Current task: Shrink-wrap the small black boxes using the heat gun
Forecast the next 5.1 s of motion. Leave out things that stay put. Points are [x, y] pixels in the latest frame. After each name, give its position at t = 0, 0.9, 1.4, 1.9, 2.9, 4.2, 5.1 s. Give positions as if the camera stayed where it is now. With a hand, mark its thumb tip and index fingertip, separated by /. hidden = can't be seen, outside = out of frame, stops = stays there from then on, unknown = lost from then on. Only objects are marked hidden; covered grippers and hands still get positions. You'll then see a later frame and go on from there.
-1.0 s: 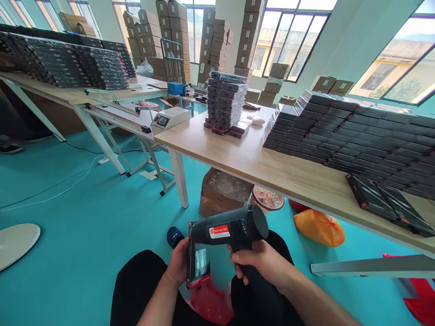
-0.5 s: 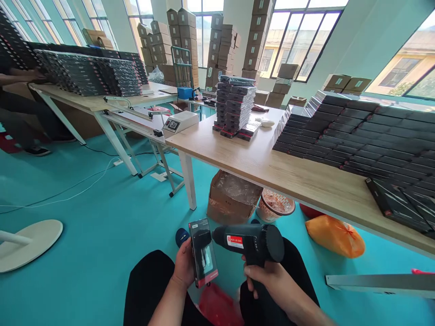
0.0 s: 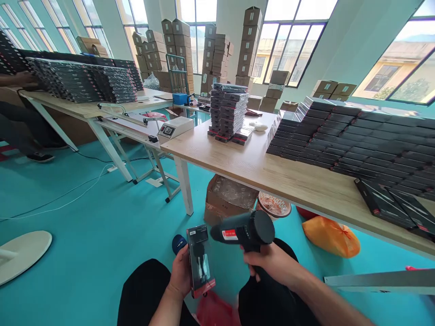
black heat gun: [246, 232] [250, 255] [245, 264] [274, 263] [272, 262] [273, 244] [247, 256]
small black cable box: [200, 261] [184, 245] [187, 245] [197, 256] [203, 252] [211, 251] [199, 252]
left hand: [193, 245]/[200, 244] [178, 241]/[180, 238] [178, 242]/[181, 239] [186, 254]/[190, 242] [199, 255]/[201, 247] [204, 253]/[205, 245] [204, 254]/[206, 246]
right hand: [247, 261]/[247, 255] [250, 285]/[243, 287] [248, 290]/[244, 295] [277, 291]/[267, 289] [272, 286]/[265, 285] [271, 263]/[267, 264] [253, 281]/[248, 279]

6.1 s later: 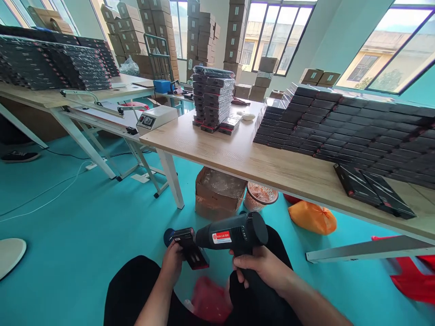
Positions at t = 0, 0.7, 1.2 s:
black heat gun: [235, 235] [244, 263] [266, 248]
small black cable box: [191, 249] [184, 249] [179, 259]
left hand: [184, 244]/[187, 236] [174, 242]/[176, 237] [179, 238]/[191, 234]
right hand: [235, 262]/[233, 258] [245, 295]/[242, 299] [272, 269]/[263, 271]

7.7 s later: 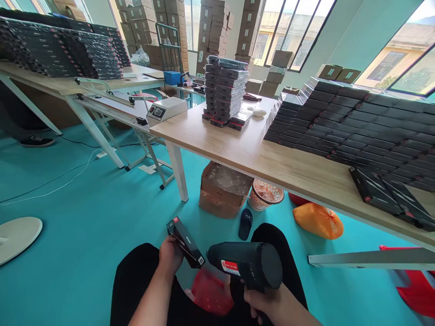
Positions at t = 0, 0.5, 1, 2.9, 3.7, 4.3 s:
black heat gun: [246, 263] [258, 242] [224, 239] [230, 249] [246, 226] [252, 222]
small black cable box: [186, 242] [181, 249] [188, 250] [176, 235] [197, 235] [198, 232]
left hand: [177, 236]/[178, 230] [179, 227]/[193, 224] [185, 229]/[198, 230] [173, 229]/[178, 224] [193, 242]/[193, 231] [190, 239]/[194, 228]
right hand: [242, 299]/[243, 301] [260, 260]/[254, 261] [235, 270]/[234, 265] [230, 276]/[231, 284] [241, 252]/[241, 248] [248, 243]/[247, 241]

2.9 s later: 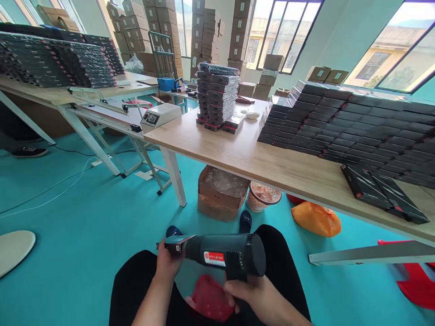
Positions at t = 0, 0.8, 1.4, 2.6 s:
black heat gun: [228, 254] [243, 229] [249, 225] [231, 251]
small black cable box: [175, 242] [197, 241] [197, 238] [185, 248]
left hand: [172, 236]/[177, 231] [192, 248]/[192, 236] [190, 245]/[193, 234] [180, 240]/[185, 231]
right hand: [228, 281]/[230, 290] [238, 256]/[238, 252] [245, 246]/[245, 244] [238, 286]/[238, 281]

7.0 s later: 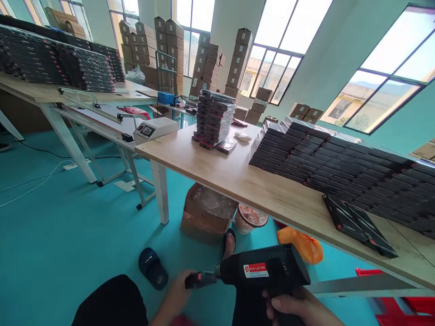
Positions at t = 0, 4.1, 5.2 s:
black heat gun: hidden [246, 280] [224, 262]
small black cable box: [201, 280] [176, 279] [180, 279]
left hand: [194, 286]/[199, 277] [172, 259]/[183, 259] [177, 263]/[181, 263]

